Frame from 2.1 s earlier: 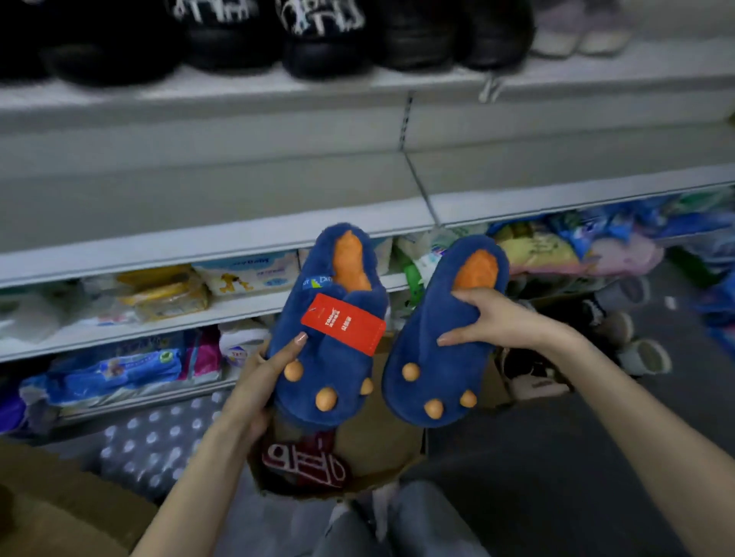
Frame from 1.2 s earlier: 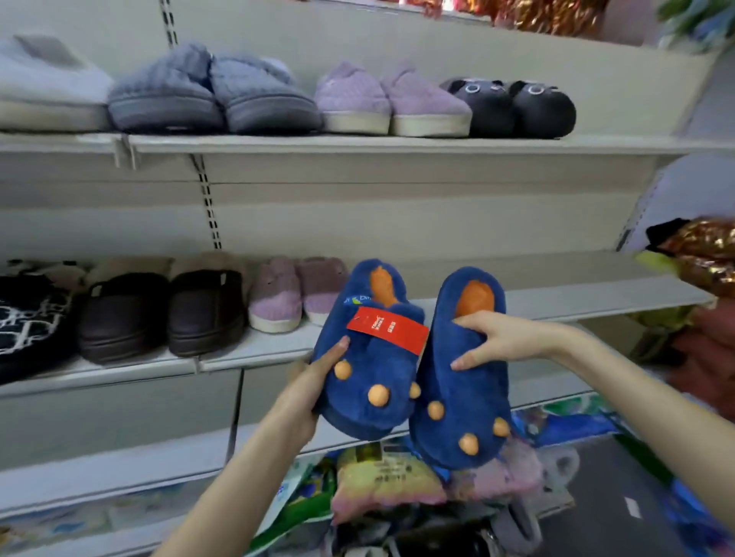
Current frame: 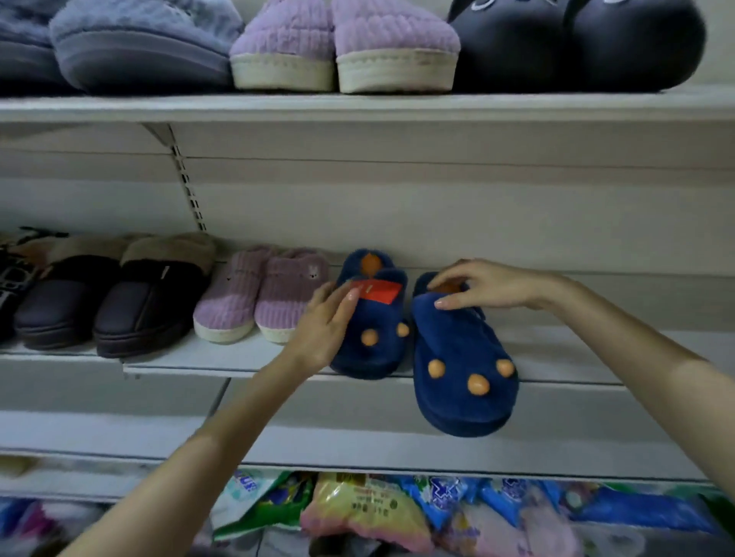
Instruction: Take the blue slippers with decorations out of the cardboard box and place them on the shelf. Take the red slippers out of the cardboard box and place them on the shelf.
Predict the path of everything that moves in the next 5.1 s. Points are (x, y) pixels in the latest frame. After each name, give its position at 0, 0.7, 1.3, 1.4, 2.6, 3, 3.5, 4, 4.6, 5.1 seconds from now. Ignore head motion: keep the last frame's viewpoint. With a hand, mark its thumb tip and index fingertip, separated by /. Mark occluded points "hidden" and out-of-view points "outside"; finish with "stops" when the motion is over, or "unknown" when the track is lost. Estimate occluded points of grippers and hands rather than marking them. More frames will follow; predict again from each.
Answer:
blue slipper with orange decorations: (462, 356) (443, 341) (437, 333) (435, 338) hidden hidden hidden hidden hidden hidden
left hand: (352, 290)/(358, 280) (378, 351)/(374, 279) (349, 366)/(356, 300) (321, 376)/(328, 307) outside outside outside outside outside outside
right hand: (435, 305)/(425, 295) (453, 423)/(425, 332) (434, 409)/(413, 318) (405, 411)/(385, 318) outside outside outside outside outside outside

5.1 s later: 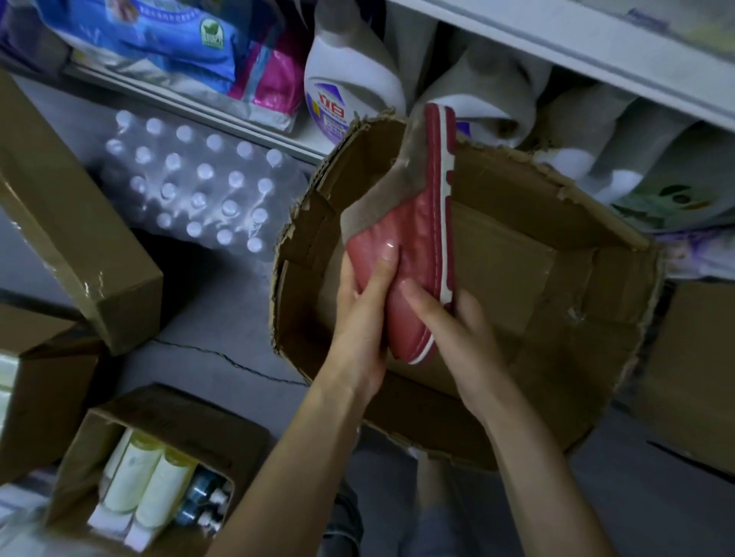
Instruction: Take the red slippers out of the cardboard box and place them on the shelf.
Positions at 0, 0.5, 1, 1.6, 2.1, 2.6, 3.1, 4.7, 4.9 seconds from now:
red fur-lined slipper: (405, 235) (287, 262) (231, 276) (297, 287) hidden hidden hidden hidden hidden
red fur-lined slipper: (398, 285) (398, 285) (388, 302) (684, 459) hidden hidden hidden hidden hidden
left hand: (405, 247)/(388, 228) (305, 285)/(282, 261) (207, 267)/(220, 269) (201, 316)/(245, 226) unknown
right hand: (406, 295)/(409, 264) (369, 305)/(362, 293) (365, 307)/(381, 292) unknown

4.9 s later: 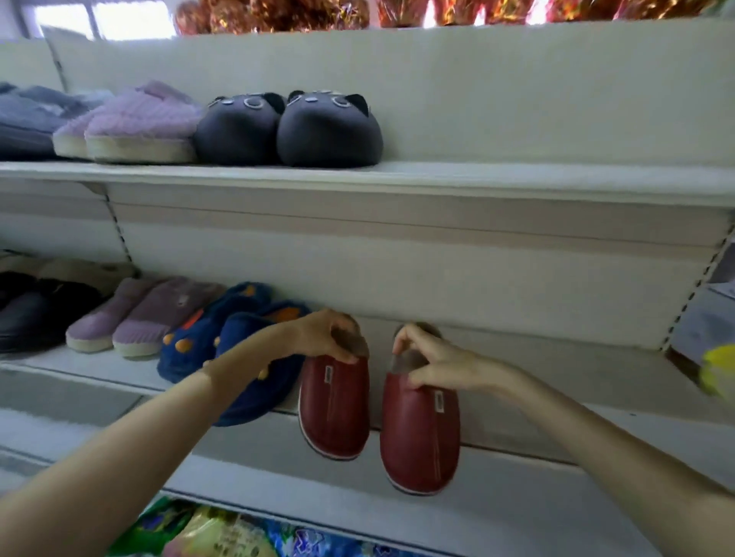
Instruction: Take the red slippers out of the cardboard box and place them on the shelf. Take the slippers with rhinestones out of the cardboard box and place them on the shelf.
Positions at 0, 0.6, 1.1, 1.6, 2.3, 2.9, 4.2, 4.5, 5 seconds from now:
red fur-lined slipper: (335, 390) (341, 363) (344, 344) (339, 348) (339, 348) hidden hidden hidden hidden
red fur-lined slipper: (419, 413) (400, 378) (391, 354) (394, 353) (394, 353) hidden hidden hidden hidden
right hand: (406, 384)/(394, 354) (387, 443)/(373, 374) (380, 400)/(366, 353) (351, 419)/(353, 353) outside outside outside outside outside

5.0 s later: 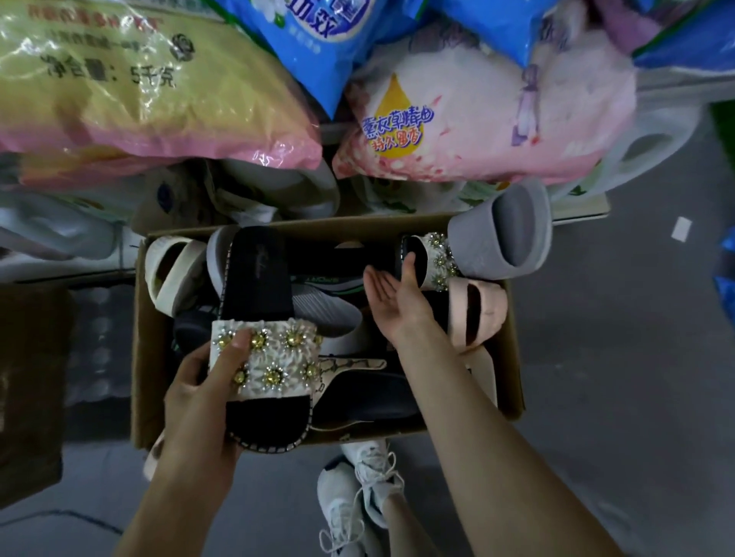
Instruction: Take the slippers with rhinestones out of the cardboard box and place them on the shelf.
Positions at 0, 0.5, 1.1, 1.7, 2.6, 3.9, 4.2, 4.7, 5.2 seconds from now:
black slipper with white rhinestone strap: (263, 345) (267, 334) (152, 425) hidden hidden hidden hidden hidden hidden
black slipper with white rhinestone strap: (430, 261) (425, 261) (338, 349) hidden hidden hidden hidden hidden hidden
left hand: (246, 334)/(245, 332) (253, 319)/(247, 320) (111, 429)/(160, 400) unknown
right hand: (405, 252)/(373, 270) (400, 259)/(395, 256) (307, 414)/(296, 406) unknown

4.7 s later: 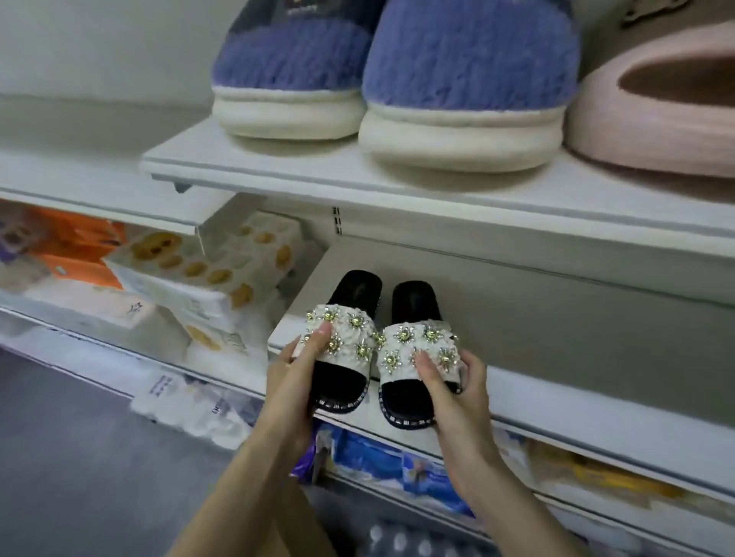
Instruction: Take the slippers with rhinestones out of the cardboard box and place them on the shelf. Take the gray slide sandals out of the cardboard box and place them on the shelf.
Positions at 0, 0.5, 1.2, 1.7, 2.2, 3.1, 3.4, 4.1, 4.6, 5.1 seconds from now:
black slipper with white rhinestone strap: (342, 339) (345, 291) (348, 275) (352, 290) stops
black slipper with white rhinestone strap: (416, 350) (402, 315) (395, 304) (410, 301) stops
left hand: (332, 328)/(336, 334) (353, 311)/(348, 265) (352, 286)/(346, 246) (583, 436)/(556, 361) unknown
right hand: (420, 357)/(447, 342) (387, 337)/(420, 283) (379, 324)/(416, 273) (665, 517)/(687, 405) unknown

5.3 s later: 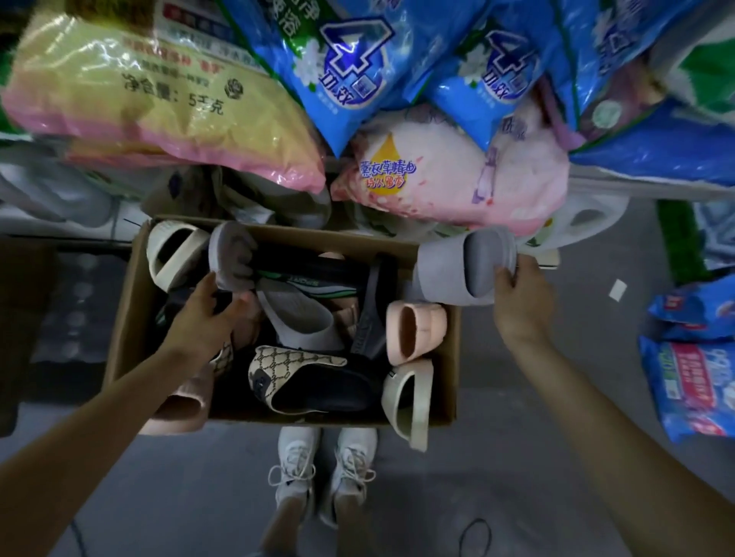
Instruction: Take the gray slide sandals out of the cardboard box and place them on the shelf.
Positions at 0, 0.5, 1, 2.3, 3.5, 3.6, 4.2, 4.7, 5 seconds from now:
gray slide sandal: (464, 268) (379, 325) (93, 343) (13, 326) hidden hidden hidden hidden hidden
gray slide sandal: (232, 256) (232, 256) (232, 256) (242, 267) hidden hidden hidden hidden hidden
left hand: (256, 293)/(242, 272) (360, 361)/(368, 359) (57, 400)/(93, 358) outside unknown
right hand: (505, 265)/(511, 268) (421, 387)/(457, 350) (159, 417)/(192, 366) (266, 284)/(267, 284) unknown

